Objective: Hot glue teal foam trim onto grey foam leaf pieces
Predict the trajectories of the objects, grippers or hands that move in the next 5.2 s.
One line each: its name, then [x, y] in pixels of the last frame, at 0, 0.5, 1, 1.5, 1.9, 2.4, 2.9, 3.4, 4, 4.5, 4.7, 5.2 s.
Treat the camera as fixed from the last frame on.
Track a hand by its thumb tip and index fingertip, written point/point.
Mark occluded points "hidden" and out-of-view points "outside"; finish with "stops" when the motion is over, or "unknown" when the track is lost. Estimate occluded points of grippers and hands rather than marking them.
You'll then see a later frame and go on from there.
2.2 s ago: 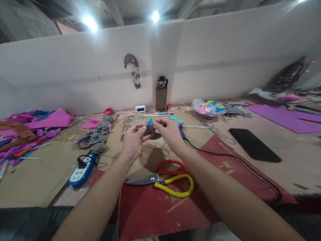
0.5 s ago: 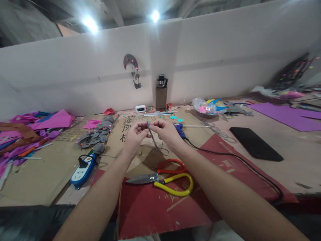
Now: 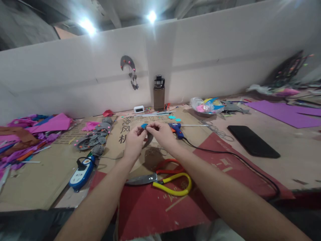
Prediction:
grey foam crescent with teal tip and string: [147, 133] [145, 131] [145, 131] [137, 133] [137, 130] [148, 132] [150, 133] [148, 134] [147, 134] [147, 135] [148, 135] [150, 133]
left hand: [149, 129]/[149, 127] [143, 126]/[140, 126] [143, 127]/[142, 126] [132, 126]/[131, 125] [134, 124]/[133, 124] [148, 128]/[147, 127] [150, 129]/[148, 129] [145, 128]/[146, 127] [145, 128]/[146, 128] [147, 129]/[146, 129] [147, 129]/[147, 129] [151, 129]/[150, 129]
right hand: [147, 128]/[146, 129] [149, 129]/[149, 127] [150, 129]/[151, 125] [149, 131]/[150, 135] [151, 138]/[151, 139] [151, 125]/[150, 123] [151, 127]/[152, 129] [150, 129]/[154, 121] [150, 130]/[150, 122] [150, 131]/[150, 122] [150, 131]/[151, 122] [153, 123]/[156, 118]

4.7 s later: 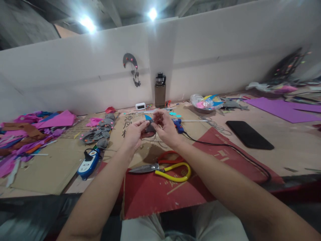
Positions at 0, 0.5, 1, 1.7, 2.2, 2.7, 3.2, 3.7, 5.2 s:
grey foam crescent with teal tip and string: [150, 127] [152, 125] [151, 125] [151, 125] [152, 126] [148, 122] [141, 118] [148, 123] [135, 119]
left hand: [150, 122]/[149, 122] [153, 121]/[152, 123] [152, 121]/[152, 122] [150, 121]/[150, 122] [153, 122]/[152, 124] [149, 123]/[149, 121] [149, 130]/[149, 126] [150, 124]/[147, 122] [144, 124]/[143, 122]
right hand: [153, 123]/[154, 115] [155, 116]/[158, 112] [154, 116]/[156, 113] [157, 113]/[157, 115] [152, 118]/[154, 121] [150, 121]/[152, 118] [151, 127]/[150, 123] [150, 124]/[152, 123] [155, 115]/[153, 118]

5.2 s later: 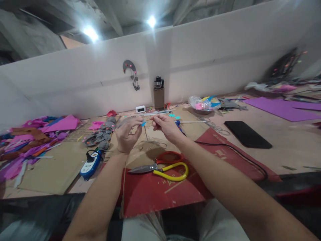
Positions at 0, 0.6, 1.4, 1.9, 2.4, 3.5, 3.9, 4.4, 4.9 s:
grey foam crescent with teal tip and string: [133, 121] [137, 122] [140, 125] [138, 125] [137, 125] [138, 126] [137, 125] [137, 125] [140, 122]
blue hot glue gun: [178, 124] [178, 124] [178, 124] [169, 120] [154, 114] [151, 118] [152, 118] [163, 117] [173, 126]
left hand: [142, 126]/[141, 123] [145, 131]/[147, 127] [138, 121]/[135, 120] [137, 120]/[134, 120] [136, 122]/[135, 122] [137, 121]/[136, 122] [136, 120]/[135, 121] [136, 120]/[134, 121] [141, 122]/[140, 120]
right hand: [152, 117]/[151, 120] [149, 126]/[149, 125] [173, 115]/[175, 115] [172, 126]/[173, 126] [155, 124]/[155, 117] [153, 127]/[152, 120] [155, 126]/[152, 119] [162, 124]/[162, 122] [145, 126]/[149, 122]

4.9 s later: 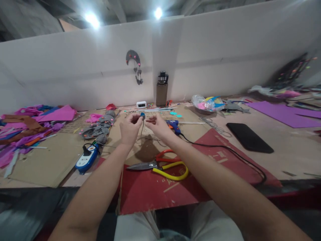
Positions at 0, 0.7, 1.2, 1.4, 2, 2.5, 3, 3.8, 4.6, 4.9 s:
grey foam crescent with teal tip and string: [141, 118] [146, 121] [147, 121] stops
left hand: [143, 117]/[142, 116] [145, 117]/[143, 116] [146, 117]/[144, 118] stops
right hand: [146, 122]/[151, 119] [151, 117]/[151, 118] [151, 115]/[151, 117] [151, 115]/[150, 116] [149, 116]/[152, 120] [150, 118]/[154, 120] [150, 118]/[153, 119] [151, 119]/[151, 120] [150, 120]/[151, 122] [152, 118]/[153, 120]

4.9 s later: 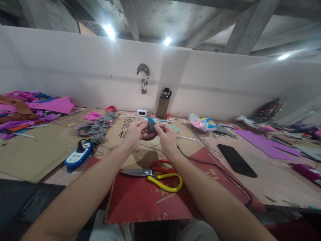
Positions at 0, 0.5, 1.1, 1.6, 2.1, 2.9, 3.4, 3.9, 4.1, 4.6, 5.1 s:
grey foam crescent with teal tip and string: [151, 129] [150, 130] [151, 129] [153, 131] [151, 127] [152, 126] [150, 126] [151, 127] [152, 129] [156, 131] [158, 133]
left hand: [149, 123]/[150, 124] [151, 124]/[149, 126] [148, 123]/[148, 124] [151, 123]/[149, 126] [153, 125]/[154, 125] [152, 126]/[151, 122] [150, 123]/[148, 123] [150, 124]/[148, 124] [151, 124]/[149, 125] [154, 126]/[151, 126] [155, 127]/[153, 127]
right hand: [156, 125]/[155, 127] [154, 127]/[153, 129] [154, 126]/[153, 129] [156, 125]/[155, 127] [152, 129]/[148, 127] [155, 127]/[151, 124] [154, 129]/[150, 126] [154, 128]/[152, 127] [156, 126]/[154, 126] [158, 124]/[157, 122] [160, 123]/[158, 127]

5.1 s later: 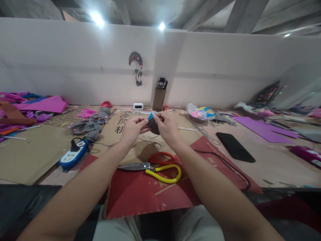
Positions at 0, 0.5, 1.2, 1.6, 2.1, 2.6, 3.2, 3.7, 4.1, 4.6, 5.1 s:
grey foam crescent with teal tip and string: [153, 126] [154, 127] [157, 128] [154, 129] [150, 131] [131, 125] [130, 127] [142, 134] [143, 134] [143, 127] [138, 114]
left hand: [150, 120]/[148, 121] [150, 121]/[148, 122] [153, 122]/[153, 121] [151, 120]/[149, 122] [148, 118]/[145, 120] [128, 110]/[127, 111] [128, 111]/[128, 112] [142, 118]/[140, 120] [142, 118]/[141, 121] [142, 115]/[140, 117] [133, 112]/[133, 110]
right hand: [155, 115]/[153, 120] [154, 116]/[155, 122] [154, 115]/[159, 120] [152, 118]/[156, 122] [151, 119]/[151, 121] [154, 119]/[154, 122] [158, 120]/[158, 125] [143, 124]/[146, 123] [147, 119]/[148, 123] [148, 121]/[147, 125] [154, 116]/[154, 127]

